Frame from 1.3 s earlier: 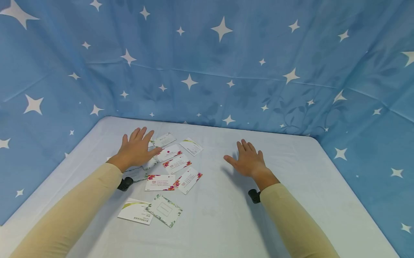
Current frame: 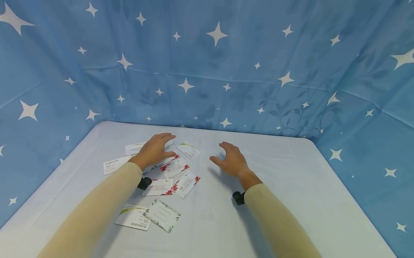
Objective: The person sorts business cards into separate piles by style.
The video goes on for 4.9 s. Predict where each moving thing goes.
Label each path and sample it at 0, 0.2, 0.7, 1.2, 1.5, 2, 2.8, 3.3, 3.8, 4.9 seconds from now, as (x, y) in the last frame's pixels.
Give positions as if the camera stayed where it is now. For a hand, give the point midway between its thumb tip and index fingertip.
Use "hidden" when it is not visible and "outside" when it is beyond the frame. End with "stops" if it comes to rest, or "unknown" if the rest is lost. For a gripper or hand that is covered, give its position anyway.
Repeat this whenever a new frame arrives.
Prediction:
white card with yellow-green swoosh: (188, 150) (188, 150) (189, 150) (191, 152) (193, 153) (199, 150) stops
left hand: (178, 146) (181, 146) (186, 147) (188, 149) (190, 151) (195, 148) (197, 146) (193, 143) (181, 150) (137, 156)
right hand: (218, 151) (210, 152) (199, 155) (200, 154) (203, 153) (209, 150) (212, 148) (212, 146) (201, 148) (167, 161)

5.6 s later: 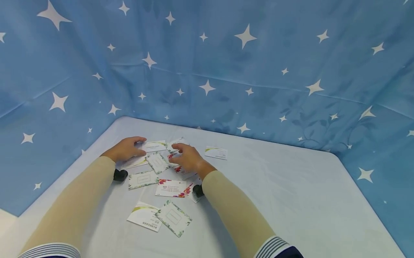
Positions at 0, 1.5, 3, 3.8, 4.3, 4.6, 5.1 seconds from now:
white card with yellow-green swoosh: (155, 145) (157, 155) (207, 149) (219, 152) stops
left hand: (149, 146) (153, 152) (200, 147) (212, 151) stops
right hand: (173, 153) (171, 157) (220, 149) (231, 152) stops

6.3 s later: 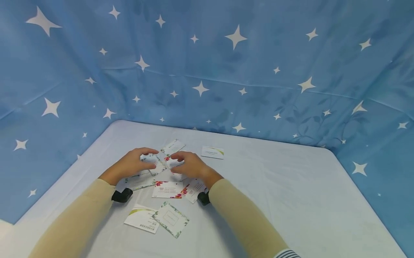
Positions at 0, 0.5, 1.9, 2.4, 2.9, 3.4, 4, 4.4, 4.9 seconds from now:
white card with yellow-green swoosh: (131, 164) (131, 164) (134, 173) (136, 172) (146, 164) (167, 158) (192, 153) (204, 152) (212, 152)
left hand: (159, 159) (140, 163) (131, 172) (132, 173) (143, 165) (160, 157) (186, 152) (199, 152) (207, 152)
right hand: (173, 163) (157, 166) (153, 168) (151, 171) (161, 164) (180, 157) (205, 154) (217, 153) (225, 153)

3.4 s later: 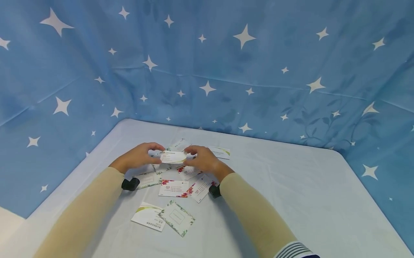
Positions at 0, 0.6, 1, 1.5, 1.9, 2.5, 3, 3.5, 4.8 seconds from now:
white card with yellow-green swoosh: (173, 157) (198, 153) (210, 152) (218, 152) stops
left hand: (166, 156) (192, 151) (205, 152) (213, 152) (214, 152) (214, 151) (213, 151) (196, 154) (147, 217)
right hand: (186, 157) (210, 154) (223, 153) (230, 153) (232, 152) (232, 153) (231, 152) (216, 154) (170, 218)

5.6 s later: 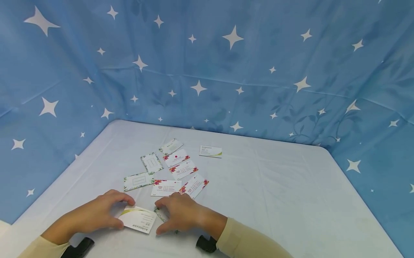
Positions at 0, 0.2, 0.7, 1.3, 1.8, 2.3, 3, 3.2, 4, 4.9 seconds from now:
white card with yellow-green swoosh: (138, 219) (134, 218) (140, 212) (161, 192) (187, 176) (205, 158) (211, 151) stops
left hand: (131, 218) (129, 217) (135, 213) (153, 192) (179, 176) (199, 158) (207, 152) (208, 152) (205, 151) (202, 154)
right hand: (158, 221) (158, 221) (157, 214) (175, 194) (199, 177) (217, 159) (223, 152) (225, 151) (223, 152) (206, 169)

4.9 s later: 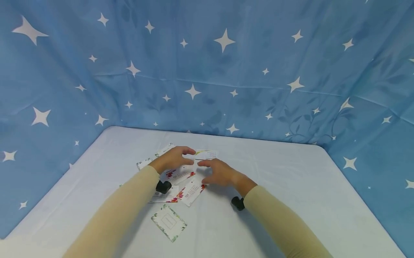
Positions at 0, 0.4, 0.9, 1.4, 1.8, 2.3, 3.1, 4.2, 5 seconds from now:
white card with red flowers: (192, 191) (189, 193) (193, 182) (199, 175) (205, 172) (220, 165) (230, 157) stops
left hand: (198, 158) (195, 168) (198, 176) (197, 175) (201, 171) (215, 165) (226, 157) (222, 154) (181, 170)
right hand: (202, 173) (195, 188) (201, 180) (206, 174) (216, 171) (232, 164) (241, 156) (238, 156) (196, 174)

